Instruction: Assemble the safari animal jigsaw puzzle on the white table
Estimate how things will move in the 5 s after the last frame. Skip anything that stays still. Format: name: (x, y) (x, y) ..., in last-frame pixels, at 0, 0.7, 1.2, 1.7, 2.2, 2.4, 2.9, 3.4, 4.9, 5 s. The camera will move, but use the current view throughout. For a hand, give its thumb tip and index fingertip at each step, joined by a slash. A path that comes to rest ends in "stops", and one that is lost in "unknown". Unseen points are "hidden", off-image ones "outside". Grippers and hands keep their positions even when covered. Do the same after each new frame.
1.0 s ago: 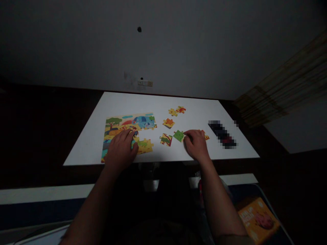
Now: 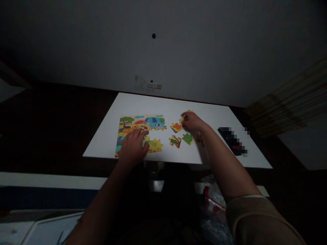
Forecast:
yellow jigsaw piece: (183, 119) (156, 131) (152, 133) stops
lion mane jigsaw piece: (190, 113) (190, 113) (190, 113) (190, 113) (190, 113) (190, 113) (190, 113) hidden (177, 123) (179, 123)
right hand: (184, 121)/(182, 116) (154, 131)/(155, 129) (153, 133)/(154, 130) (159, 137)/(156, 134) (197, 122)/(195, 118) (197, 120)/(197, 116) (190, 115)/(194, 112) unknown

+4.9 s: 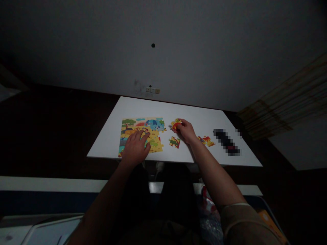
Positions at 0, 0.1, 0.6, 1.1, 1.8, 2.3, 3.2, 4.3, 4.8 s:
lion mane jigsaw piece: (176, 125) (178, 125) (170, 133) (168, 134) (163, 134) stops
orange and yellow corner jigsaw piece: hidden hidden hidden hidden hidden hidden (181, 130) (175, 138) (173, 141)
right hand: (177, 126)/(176, 121) (178, 126)/(177, 122) (174, 128)/(173, 128) (167, 138)/(165, 129) (165, 135)/(165, 130) (164, 135)/(165, 133) (180, 133)/(184, 125) (176, 135)/(176, 130) (176, 141)/(174, 133)

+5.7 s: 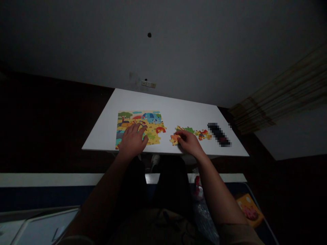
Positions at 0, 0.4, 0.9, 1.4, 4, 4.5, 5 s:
tree trunk jigsaw piece: (179, 130) (179, 130) (180, 129) (178, 128) (165, 120) stops
green corner jigsaw piece: (189, 131) hidden hidden hidden (190, 129) (188, 128) (178, 117)
right hand: (179, 138)/(175, 134) (188, 134)/(185, 128) (180, 132)/(182, 126) (176, 132)/(177, 126) (191, 134)/(188, 126) (188, 134)/(185, 125) (178, 118)/(176, 113)

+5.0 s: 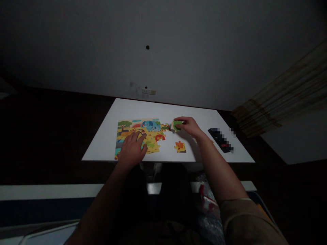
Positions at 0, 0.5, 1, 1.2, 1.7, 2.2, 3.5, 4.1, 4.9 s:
green corner jigsaw piece: (177, 124) (165, 120) stops
yellow and red edge jigsaw piece: hidden hidden hidden hidden hidden (201, 141) (198, 139) (179, 130) (168, 132)
right hand: (176, 125)/(175, 120) (165, 118)/(166, 115) (164, 116)/(166, 116) (163, 117)/(164, 116) (163, 120)/(161, 119) (191, 119)/(186, 117) (199, 144)/(195, 136) (181, 132)/(180, 126) (169, 133)/(166, 130)

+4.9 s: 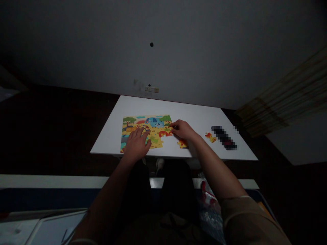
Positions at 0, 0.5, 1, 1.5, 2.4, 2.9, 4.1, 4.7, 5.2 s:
orange and yellow corner jigsaw piece: (182, 144) (182, 144) (182, 144) (182, 144) hidden hidden (181, 144) (176, 140) (174, 138)
lion body jigsaw piece: (211, 137) (211, 137) (211, 136) (203, 136) (166, 139) (164, 141) (168, 142) stops
right hand: (172, 130)/(169, 127) (177, 132)/(172, 127) (215, 140)/(212, 135) (204, 139)/(201, 135) (167, 137)/(168, 136) (166, 140)/(164, 140) (183, 150)/(181, 138) (178, 146)/(174, 135) (177, 145)/(171, 140)

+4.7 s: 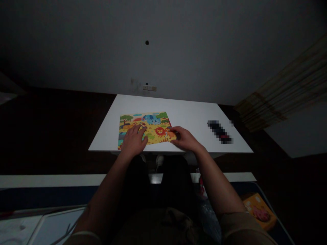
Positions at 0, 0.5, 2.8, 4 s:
clear plastic bag: hidden hidden (235, 198) (184, 118)
right hand: (173, 141)/(170, 130) (173, 140)/(167, 136) (256, 195)/(257, 198) unknown

